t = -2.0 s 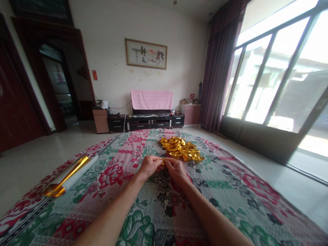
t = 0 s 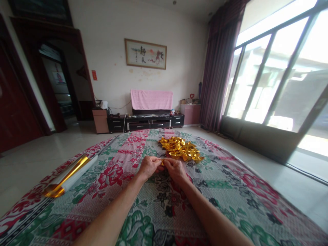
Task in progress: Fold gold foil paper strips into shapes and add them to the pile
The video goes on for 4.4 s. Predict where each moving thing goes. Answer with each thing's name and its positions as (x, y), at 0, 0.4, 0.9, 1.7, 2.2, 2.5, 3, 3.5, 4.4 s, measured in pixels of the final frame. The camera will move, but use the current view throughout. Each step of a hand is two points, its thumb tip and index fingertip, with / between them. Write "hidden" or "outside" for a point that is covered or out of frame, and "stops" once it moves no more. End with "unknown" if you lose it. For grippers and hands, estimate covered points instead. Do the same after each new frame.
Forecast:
left hand: (162, 161)/(164, 160) (161, 157)/(163, 161) (158, 155)/(159, 162) (158, 162)/(162, 152) (159, 163)/(163, 156) (159, 164)/(163, 156) (159, 164)/(163, 156) (159, 164)/(162, 157) (153, 162)/(157, 159)
right hand: (165, 161)/(161, 165) (167, 157)/(162, 158) (166, 163)/(162, 158) (174, 163)/(170, 162) (191, 159)/(188, 159) (194, 159)/(190, 159) (195, 159)/(191, 159) (195, 160)/(191, 161) (167, 171)/(161, 169)

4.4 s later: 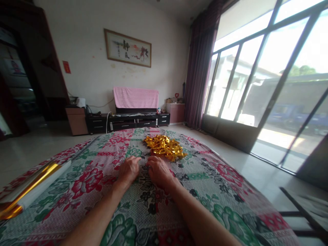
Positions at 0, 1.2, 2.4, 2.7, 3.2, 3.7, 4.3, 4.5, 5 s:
gold foil sheet with white back: (30, 189) (30, 189) (32, 179) (26, 182) (22, 178) (19, 177) (95, 154) (112, 158) (134, 166)
left hand: (137, 162)/(141, 159) (64, 162)/(65, 149) (60, 174)/(64, 173) (55, 175)/(59, 173) (51, 173)/(47, 168) (19, 175)/(25, 188) (78, 157)/(82, 157) (88, 156)/(93, 155) (122, 157)/(126, 159)
right hand: (151, 170)/(145, 168) (117, 176)/(112, 165) (88, 192)/(80, 191) (88, 193)/(81, 192) (86, 193)/(80, 193) (87, 193)/(81, 192) (118, 160)/(117, 157) (135, 153)/(137, 148) (150, 160)/(145, 154)

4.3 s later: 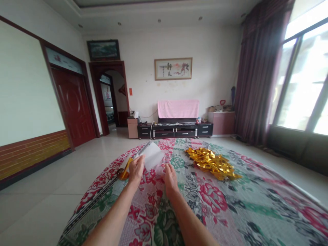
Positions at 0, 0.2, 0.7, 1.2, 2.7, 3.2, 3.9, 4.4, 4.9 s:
gold foil sheet with white back: (152, 156) (163, 162) (181, 173) (182, 174) (182, 176) (182, 176) (182, 171) (178, 175) (177, 177)
left hand: (144, 156)/(145, 157) (150, 156)/(151, 157) (171, 163)/(173, 165) (172, 167)/(173, 167) (175, 169)/(173, 162) (175, 168)/(173, 162) (172, 167)/(167, 160) (169, 170)/(169, 166) (168, 172)/(170, 169)
right hand: (168, 164)/(165, 162) (182, 161)/(182, 157) (196, 172)/(190, 165) (190, 176)/(189, 163) (191, 169)/(187, 167) (191, 169)/(188, 168) (193, 169)/(193, 165) (190, 177)/(184, 172) (188, 180)/(184, 176)

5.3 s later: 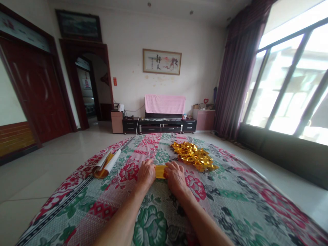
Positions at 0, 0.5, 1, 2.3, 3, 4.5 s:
left hand: (154, 167)/(156, 168) (152, 168)/(155, 168) (152, 167)/(157, 169) (152, 166)/(156, 158) (152, 167)/(156, 171) (153, 168)/(154, 167)
right hand: (167, 173)/(163, 174) (169, 176)/(164, 178) (167, 176)/(163, 176) (174, 168)/(171, 162) (172, 169)/(169, 170) (169, 170)/(169, 167)

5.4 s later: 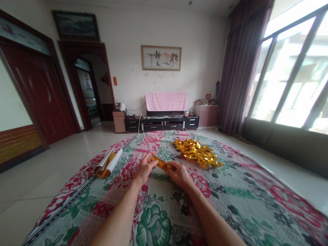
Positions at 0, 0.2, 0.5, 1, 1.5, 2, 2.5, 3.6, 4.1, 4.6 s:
gold foil sheet with white back: (161, 164) (162, 166) (163, 168) (162, 166) (163, 164) (162, 164) (162, 162) (166, 162) stops
left hand: (158, 161)/(156, 153) (158, 161)/(157, 154) (159, 162)/(158, 154) (160, 161)/(158, 153) (162, 159)/(161, 161) (159, 158)/(159, 161) (166, 162)/(164, 165) (167, 163)/(166, 169) (172, 171)/(169, 176) (171, 173)/(169, 176)
right hand: (171, 170)/(166, 167) (169, 169)/(166, 170) (168, 168)/(167, 174) (168, 168)/(168, 175) (168, 166)/(167, 172) (168, 166)/(166, 171) (168, 165)/(166, 168) (168, 163)/(167, 167) (172, 162)/(170, 164) (171, 163)/(168, 166)

